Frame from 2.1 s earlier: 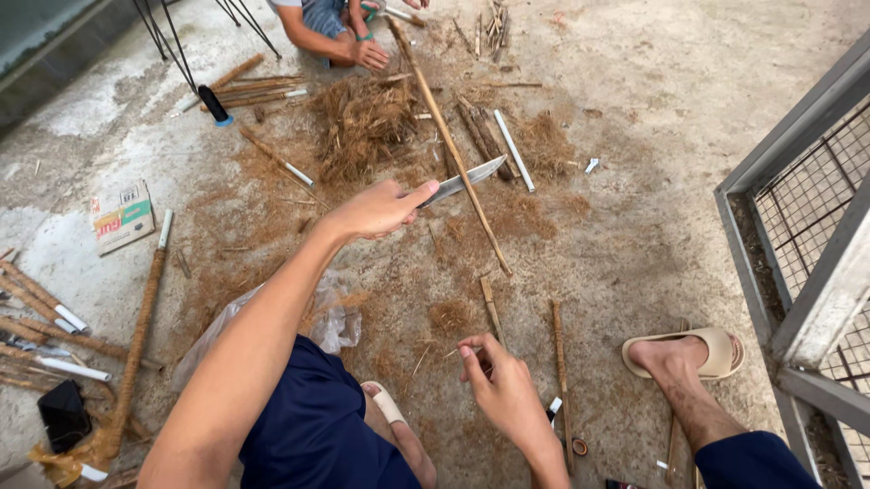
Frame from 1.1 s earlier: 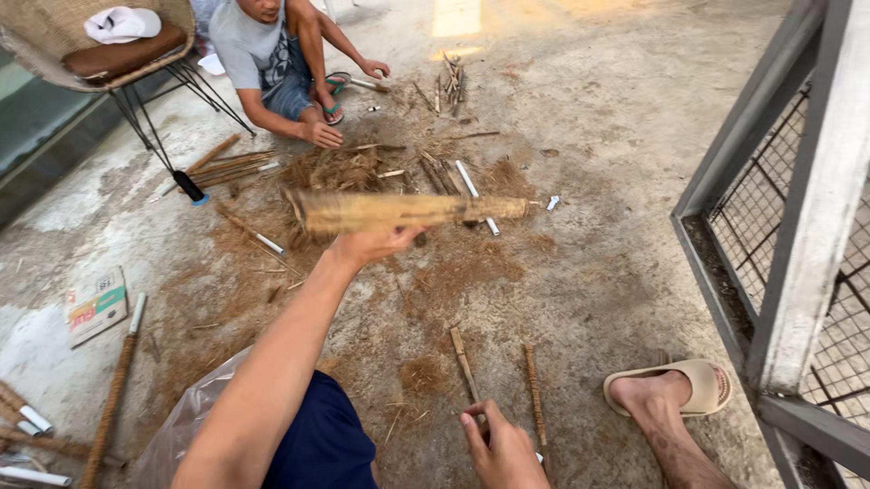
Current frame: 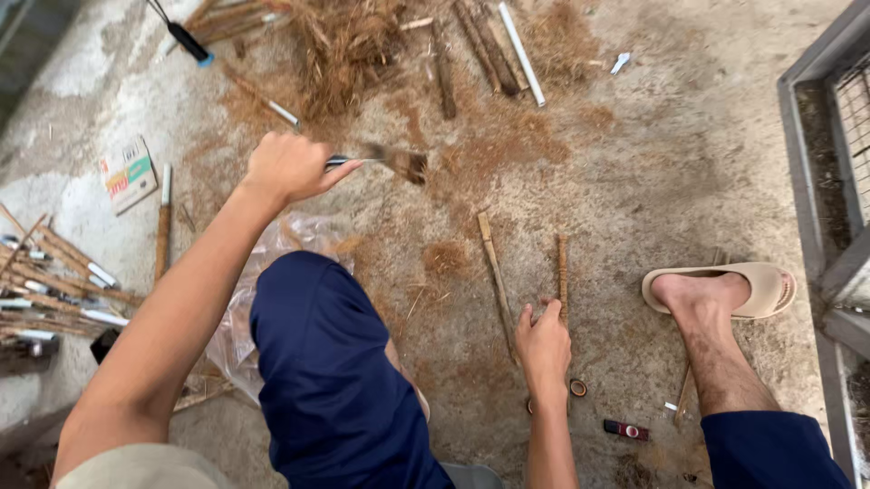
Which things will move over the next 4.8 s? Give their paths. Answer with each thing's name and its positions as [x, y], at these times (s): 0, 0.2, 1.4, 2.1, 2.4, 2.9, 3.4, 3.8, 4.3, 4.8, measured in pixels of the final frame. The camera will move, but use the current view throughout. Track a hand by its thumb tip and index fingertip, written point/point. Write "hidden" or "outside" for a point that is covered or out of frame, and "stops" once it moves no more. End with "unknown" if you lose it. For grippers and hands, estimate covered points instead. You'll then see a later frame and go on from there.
black-handled knife: [348, 162] [299, 205] [332, 327] [293, 299] [295, 266] [299, 180] [443, 202] [419, 207] [402, 215] [408, 229]
flat brown piece of split wood: [398, 162] [344, 200] [354, 303] [299, 290] [202, 292] [256, 151] [452, 156] [426, 168] [406, 182] [410, 196]
pale wooden stick: [498, 285] [498, 285] hidden [520, 222] outside [586, 30] [518, 164] [495, 176] [503, 220] [475, 225]
left hand: [353, 169]/[310, 172] [309, 211]/[271, 221] [327, 333]/[309, 347] [279, 313]/[277, 305] [237, 284]/[234, 271] [274, 196]/[273, 221] [428, 205]/[403, 234] [411, 214]/[384, 239] [391, 221]/[367, 246] [394, 232]/[373, 250]
right hand: [530, 307]/[546, 298] [511, 316]/[528, 291] unknown

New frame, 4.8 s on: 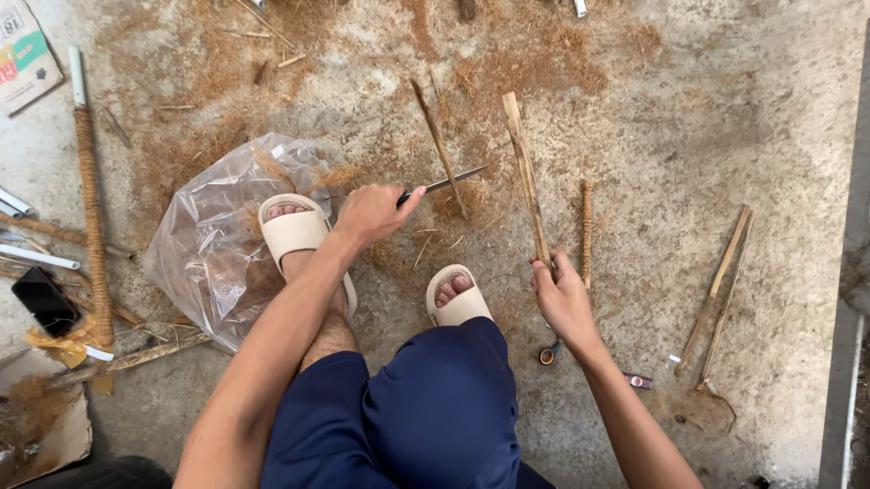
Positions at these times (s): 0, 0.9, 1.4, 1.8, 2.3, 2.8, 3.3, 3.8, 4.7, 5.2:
black-handled knife: [436, 186] [432, 197] [427, 188] [435, 197] [429, 195] [447, 204] [448, 206] [455, 193] [451, 198] [452, 201]
flat brown piece of split wood: [438, 144] [463, 177] [436, 160] [453, 180] [448, 173] [483, 184] [488, 191] [486, 177] [484, 181] [481, 185]
pale wooden stick: [529, 190] [511, 198] [512, 188] [509, 183] [467, 192] [484, 190] [476, 161] [551, 131] [560, 135] [481, 153]
left hand: [421, 193]/[394, 212] [426, 203]/[394, 219] [419, 195]/[392, 213] [426, 201]/[399, 209] [425, 204]/[400, 213] [445, 202]/[414, 225] [447, 205]/[413, 226] [446, 205]/[412, 222] [446, 198]/[417, 218] [446, 203]/[418, 226]
right hand: [537, 264]/[533, 265] [526, 266]/[518, 266] [526, 268]/[519, 265] [522, 268]/[522, 263] [496, 269]/[504, 264] [507, 255]/[490, 269] [511, 243]/[508, 257] [536, 223]/[527, 240] [552, 212]/[538, 230] [507, 237]/[506, 263]

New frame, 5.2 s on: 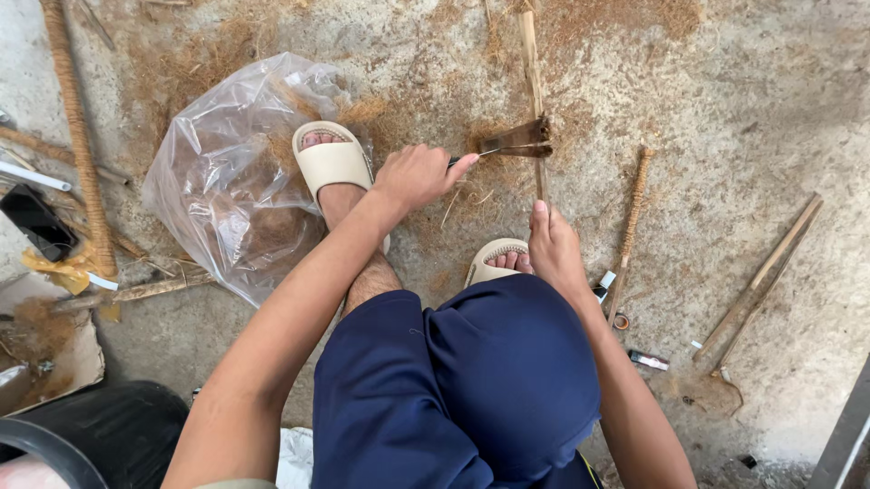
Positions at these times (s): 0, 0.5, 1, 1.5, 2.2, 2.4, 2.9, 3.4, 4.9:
black-handled knife: [480, 155] [483, 151] [491, 143] [502, 175] [485, 178] [475, 185] [495, 184] hidden hidden
flat brown piece of split wood: [517, 139] [523, 131] [526, 104] [564, 141] [522, 118] [501, 119] [491, 124] hidden [519, 161]
pale wooden stick: [537, 109] [594, 127] [585, 170] stops
left hand: [474, 158]/[436, 180] [478, 157]/[439, 183] [479, 151]/[456, 199] [497, 152]/[466, 189] [523, 124]/[538, 65] [521, 122]/[530, 88] [528, 127]/[523, 112] [567, 138]/[546, 133] [560, 149]/[545, 145]
right hand: [540, 205]/[534, 232] [581, 212]/[569, 223] [527, 198]/[512, 201] [489, 183]/[476, 191] [477, 193]/[467, 208] [472, 198]/[469, 212] [490, 188]/[490, 195] [516, 193]/[517, 190] [510, 196]/[516, 210]

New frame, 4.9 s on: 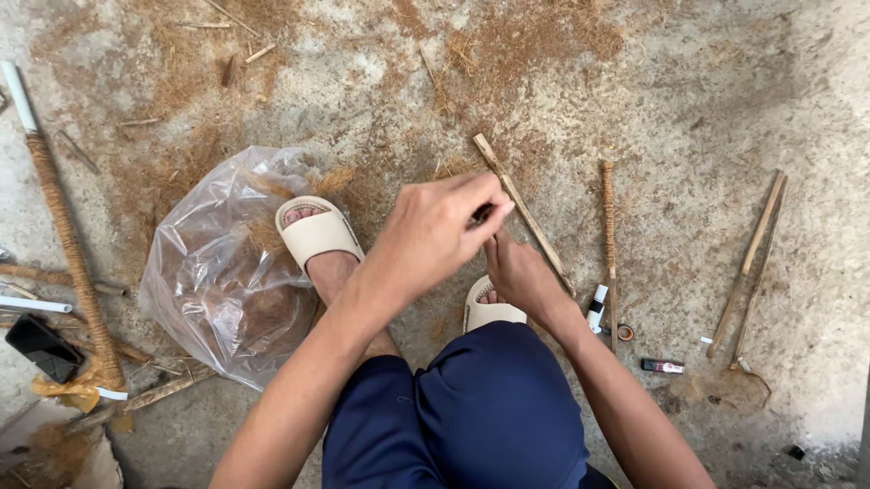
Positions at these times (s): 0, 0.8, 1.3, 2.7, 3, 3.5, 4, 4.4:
black-handled knife: hidden [472, 210] [481, 228] [452, 192] [449, 184] [444, 180] [437, 181] [435, 178]
flat brown piece of split wood: [481, 213] [415, 182] [447, 206] [412, 173] [416, 168] [417, 167] [406, 164] [400, 162]
left hand: [505, 205]/[491, 205] [455, 183]/[446, 177] [482, 207]/[474, 198] [443, 165]/[440, 151] [426, 153]/[412, 129] [406, 153]/[380, 131] [388, 144]/[375, 142] [379, 142]/[366, 145]
right hand: [486, 242]/[494, 254] [477, 224]/[484, 239] [491, 210]/[489, 244] [479, 180]/[458, 193] [476, 173]/[459, 190] [472, 170]/[461, 186] [465, 170]/[458, 185] [463, 165]/[456, 185]

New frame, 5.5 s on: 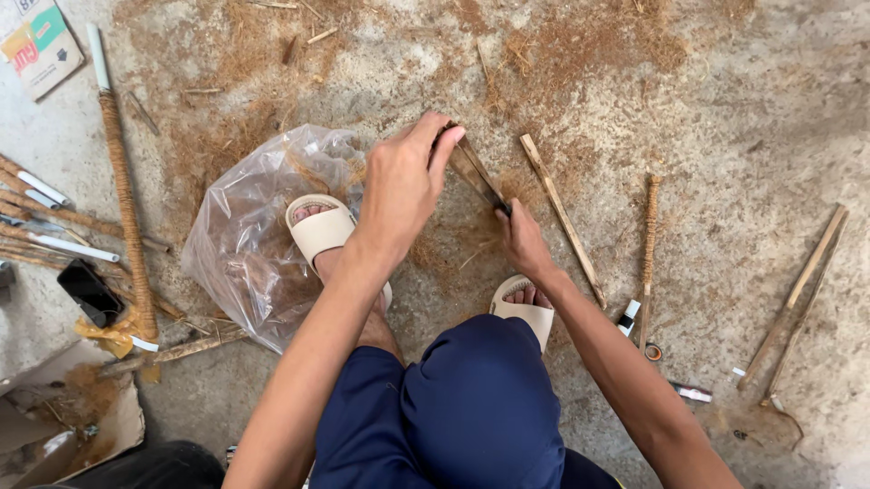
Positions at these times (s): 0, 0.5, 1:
black-handled knife: [492, 194] [483, 204] [484, 214]
right hand: [499, 213]/[507, 210] [491, 219]/[499, 217] [490, 233]/[491, 234]

